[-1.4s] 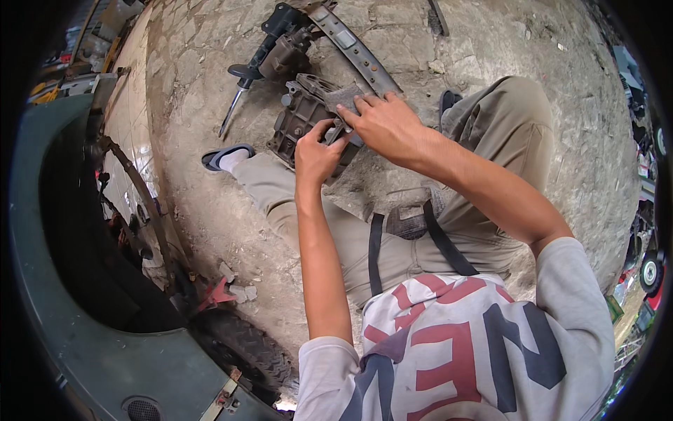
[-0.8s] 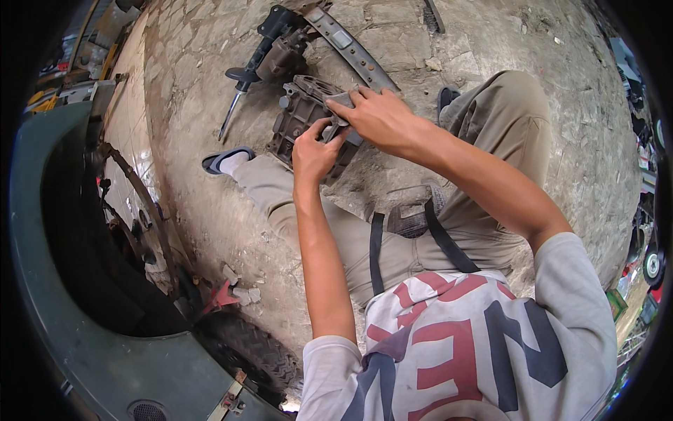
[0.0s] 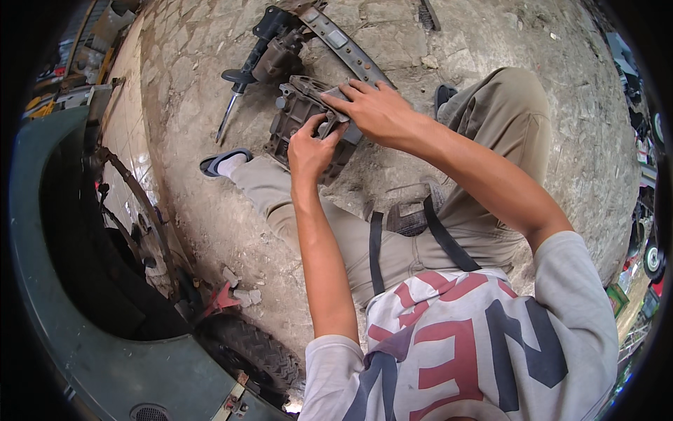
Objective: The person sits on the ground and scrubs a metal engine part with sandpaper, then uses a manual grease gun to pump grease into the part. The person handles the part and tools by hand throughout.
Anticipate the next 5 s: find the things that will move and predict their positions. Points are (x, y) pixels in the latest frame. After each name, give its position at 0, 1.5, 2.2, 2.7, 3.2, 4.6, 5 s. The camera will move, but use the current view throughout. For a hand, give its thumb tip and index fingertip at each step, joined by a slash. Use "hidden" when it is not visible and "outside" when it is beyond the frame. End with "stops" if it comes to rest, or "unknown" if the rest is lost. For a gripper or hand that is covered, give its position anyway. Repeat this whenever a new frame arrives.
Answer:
silver metal engine cover: (334, 122) (337, 122) (338, 123) (339, 124) (340, 123) (340, 150) (355, 152)
folded sandpaper: (335, 98) (332, 97) (339, 102) (339, 107) (344, 105) (357, 143) (390, 138)
left hand: (345, 126)/(324, 116) (345, 126)/(324, 116) (346, 128)/(327, 117) (346, 128)/(327, 116) (348, 129)/(330, 118) (337, 157)/(354, 135) (354, 164)/(366, 151)
right hand: (361, 115)/(324, 93) (357, 111)/(316, 93) (366, 112)/(334, 97) (358, 111)/(322, 96) (363, 106)/(332, 101) (370, 142)/(345, 137) (401, 148)/(386, 137)

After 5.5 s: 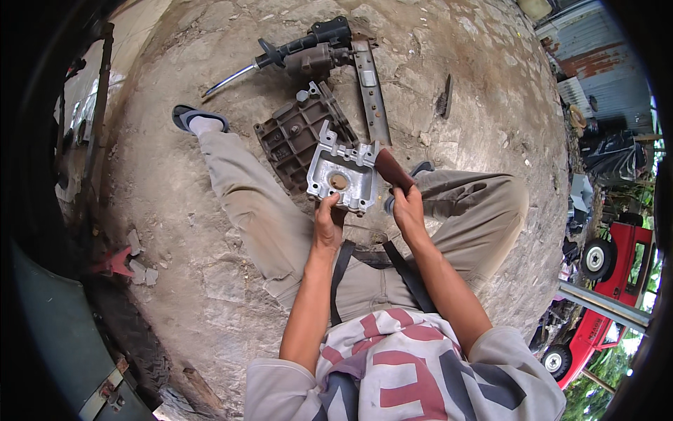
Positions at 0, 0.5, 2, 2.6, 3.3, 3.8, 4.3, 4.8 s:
silver metal engine cover: (343, 172) (328, 170) (317, 173) (323, 169) (320, 174) (315, 175) (321, 171) (312, 174)
folded sandpaper: (393, 171) (354, 180) (343, 175) (342, 175) (338, 179) (332, 179) (337, 174) (324, 191)
left hand: (332, 194)/(338, 180) (306, 176)/(318, 166) (293, 180)/(309, 168) (297, 180)/(317, 168) (288, 184)/(308, 168) (284, 185)/(303, 170) (292, 184)/(313, 169) (278, 185)/(300, 168)
right hand: (394, 184)/(391, 175) (374, 208)/(358, 181) (355, 204)/(342, 179) (353, 199)/(342, 176) (351, 206)/(335, 180) (345, 209)/(329, 184) (350, 203)/(334, 178) (350, 220)/(328, 191)

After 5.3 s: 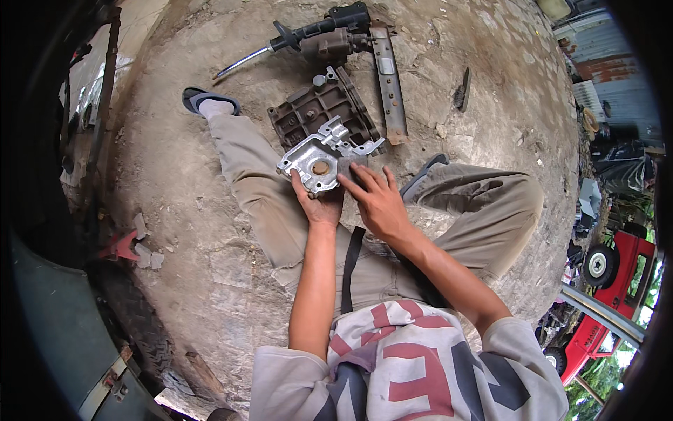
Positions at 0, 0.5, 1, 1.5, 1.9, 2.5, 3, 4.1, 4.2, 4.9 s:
folded sandpaper: (351, 168) (360, 159) (384, 156) (372, 161) (357, 165) (359, 166) (358, 168) (322, 196) (342, 176) (347, 172)
left hand: (289, 171)/(312, 151) (298, 169)/(321, 154) (307, 167)/(324, 154) (301, 170)/(322, 155) (295, 170)/(315, 154) (296, 170)/(318, 155) (303, 167)/(323, 156) (295, 170)/(317, 155) (293, 170)/(315, 154) (301, 170)/(317, 156)
right hand: (364, 196)/(344, 172) (372, 192)/(353, 167) (389, 185)/(374, 157) (378, 187)/(364, 162) (368, 197)/(351, 170) (367, 198)/(351, 171) (365, 201)/(351, 173) (348, 219)/(327, 193) (360, 201)/(345, 172) (360, 202)/(346, 174)

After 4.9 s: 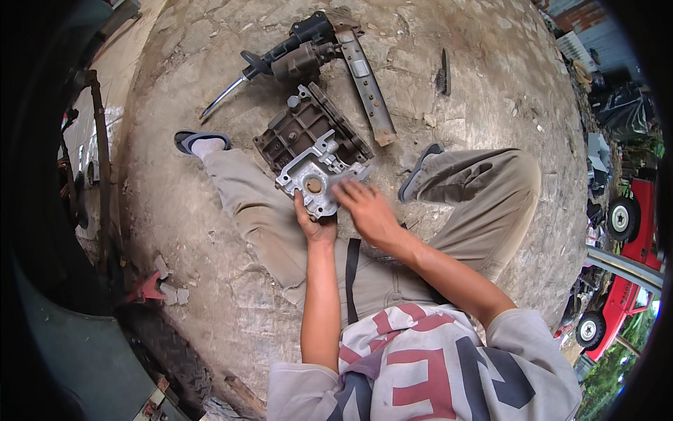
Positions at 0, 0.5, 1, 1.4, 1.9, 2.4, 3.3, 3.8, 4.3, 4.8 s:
silver metal engine cover: (320, 177) (316, 176) (316, 175) (317, 174) (311, 172) (312, 173) (307, 174) (306, 175) (314, 171) (311, 165)
folded sandpaper: (338, 184) (359, 161) (334, 183) (327, 191) (319, 189) (328, 183) (325, 180) (324, 183) (357, 176) (343, 176)
left hand: (292, 192)/(307, 174) (285, 194)/(299, 173) (285, 194)/(303, 173) (286, 194)/(305, 174) (285, 199)/(302, 177) (288, 192)/(305, 173) (278, 196)/(296, 174) (278, 197)/(296, 175) (287, 190)/(299, 169) (292, 183)/(304, 165)
right hand: (357, 211)/(337, 187) (365, 189)/(352, 164) (349, 212)/(330, 190) (342, 219)/(322, 200) (339, 220)/(318, 202) (343, 208)/(325, 190) (348, 205)/(329, 185) (344, 207)/(327, 189) (358, 187)/(349, 168) (348, 203)/(338, 186)

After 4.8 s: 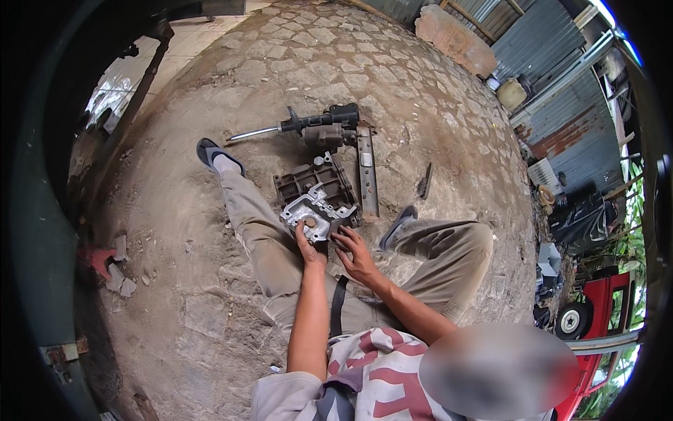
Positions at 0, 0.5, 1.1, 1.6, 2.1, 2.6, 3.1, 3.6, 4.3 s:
folded sandpaper: (340, 228) (338, 236) (335, 213) (327, 208) (330, 209) (329, 210) (331, 209) (340, 218) (333, 202)
right hand: (336, 252)/(334, 235) (332, 243)/(338, 235) (337, 219)/(338, 206) (328, 216)/(330, 204) (331, 215)/(335, 205) (329, 215)/(334, 211) (329, 214)/(334, 212) (339, 222)/(343, 221) (331, 205)/(337, 200)

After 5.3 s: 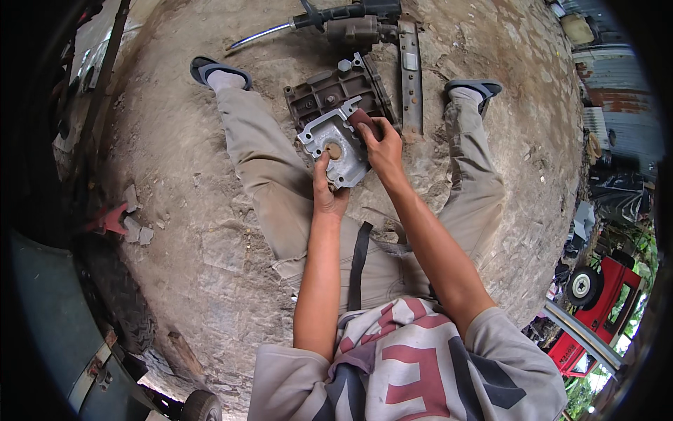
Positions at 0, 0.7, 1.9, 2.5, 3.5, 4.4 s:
folded sandpaper: (363, 122) (353, 110) (404, 167) (347, 106) (360, 125) (368, 168)
right hand: (359, 123)/(367, 120) (350, 115)/(357, 112) (396, 167)/(399, 165) (345, 109)/(354, 103) (359, 130)/(365, 125) (373, 185)/(374, 154)

